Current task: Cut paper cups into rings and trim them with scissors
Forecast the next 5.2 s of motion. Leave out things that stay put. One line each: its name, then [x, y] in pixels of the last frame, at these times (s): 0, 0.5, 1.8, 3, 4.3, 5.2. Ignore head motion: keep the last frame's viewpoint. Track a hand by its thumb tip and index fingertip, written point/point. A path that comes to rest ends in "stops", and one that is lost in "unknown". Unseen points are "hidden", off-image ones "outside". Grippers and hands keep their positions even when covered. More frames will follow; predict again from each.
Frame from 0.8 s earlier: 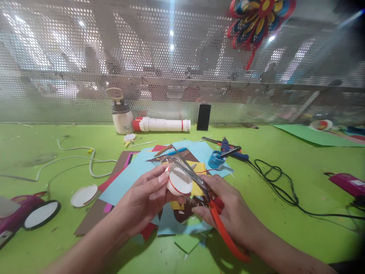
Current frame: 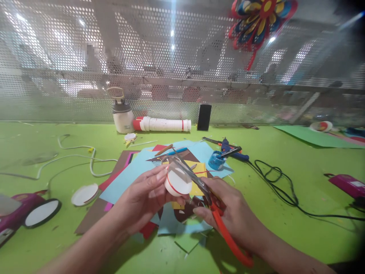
white paper cup base with red stripe: [178, 181] [175, 180] [172, 178] [176, 174] [176, 181] [175, 180]
left hand: [171, 173]/[182, 175] [168, 169]/[181, 174] [166, 163]/[177, 165] [168, 166]/[176, 161] [171, 169]/[182, 177] [170, 166]/[179, 177]

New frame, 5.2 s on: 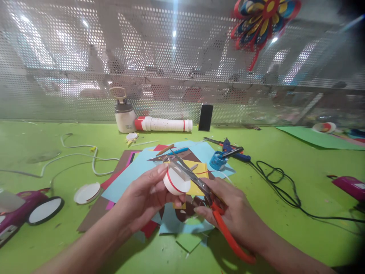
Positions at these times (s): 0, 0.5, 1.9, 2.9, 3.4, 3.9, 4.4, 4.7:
white paper cup base with red stripe: [177, 180] [176, 180] [183, 178] [189, 192] [162, 155] stops
large scissors with orange handle: [210, 198] [210, 198] [221, 181] [207, 184] [209, 187] [208, 191] stops
left hand: [172, 166]/[181, 176] [172, 165]/[181, 178] [185, 191]/[185, 168] [190, 184]/[194, 183] [156, 154]/[158, 143] [160, 154]/[162, 142] [163, 154]/[165, 143] [163, 153]/[163, 142]
right hand: [196, 205]/[196, 188] [194, 209]/[196, 187] [205, 191]/[201, 177] [192, 197]/[188, 174] [193, 193]/[193, 179] [198, 202]/[197, 181] [200, 201]/[199, 181] [201, 201]/[199, 180]

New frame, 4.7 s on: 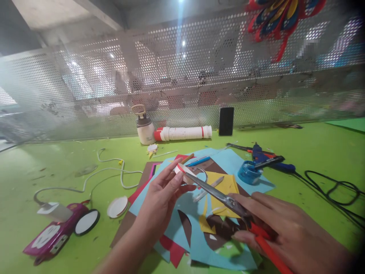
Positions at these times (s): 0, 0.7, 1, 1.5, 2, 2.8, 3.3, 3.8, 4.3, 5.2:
left hand: [185, 171]/[184, 157] [184, 171]/[182, 159] [185, 171]/[183, 159] [185, 173]/[183, 160] [180, 171]/[183, 160] [184, 172]/[185, 162] [184, 172]/[186, 161] [186, 173]/[188, 161] [187, 173]/[186, 164] [187, 173]/[188, 164]
right hand: [237, 230]/[230, 201] [239, 231]/[232, 204] [240, 230]/[231, 203] [239, 230]/[230, 204] [236, 229]/[230, 206] [238, 230]/[230, 206] [238, 229]/[231, 204] [238, 235]/[231, 209] [237, 231]/[230, 207] [241, 231]/[234, 203]

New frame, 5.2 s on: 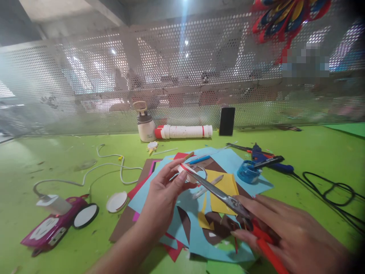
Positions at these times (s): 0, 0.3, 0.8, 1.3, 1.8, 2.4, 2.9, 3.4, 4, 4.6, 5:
left hand: [188, 169]/[189, 160] [189, 169]/[190, 161] [190, 169]/[190, 162] [186, 168]/[183, 155] [190, 169]/[189, 160] stops
right hand: [240, 227]/[233, 200] [238, 226]/[232, 202] [239, 225]/[233, 203] [238, 225]/[232, 203] [238, 225]/[232, 203] [240, 223]/[231, 204] [237, 219]/[230, 203] [239, 222]/[230, 205] [238, 222]/[231, 203] [238, 224]/[232, 204] [240, 224]/[231, 203]

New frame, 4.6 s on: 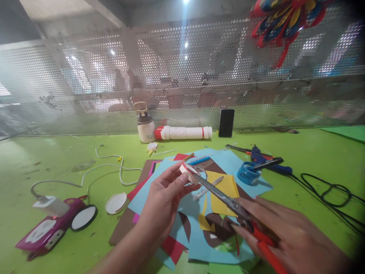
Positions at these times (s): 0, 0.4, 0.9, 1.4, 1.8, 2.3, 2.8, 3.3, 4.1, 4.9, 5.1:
right hand: [240, 225]/[233, 205] [242, 225]/[232, 204] [249, 225]/[233, 206] [249, 222]/[233, 205] [248, 221]/[233, 203] [251, 220]/[234, 204] [249, 218]/[234, 203] [248, 220]/[232, 204] [252, 219]/[235, 203] [255, 224]/[236, 213] [255, 223]/[235, 207]

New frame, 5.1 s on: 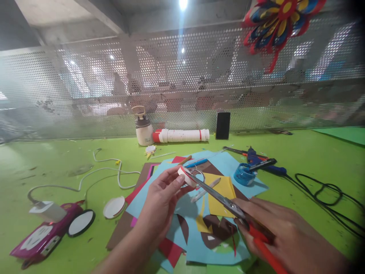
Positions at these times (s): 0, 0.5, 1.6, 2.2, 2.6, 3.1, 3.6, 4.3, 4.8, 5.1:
right hand: [251, 223]/[232, 207] [251, 223]/[229, 209] [251, 224]/[229, 208] [257, 228]/[230, 208] [262, 227]/[234, 214] [260, 228]/[232, 205] [259, 229]/[231, 206] [257, 227]/[232, 207] [260, 227]/[231, 203] [260, 226]/[233, 205]

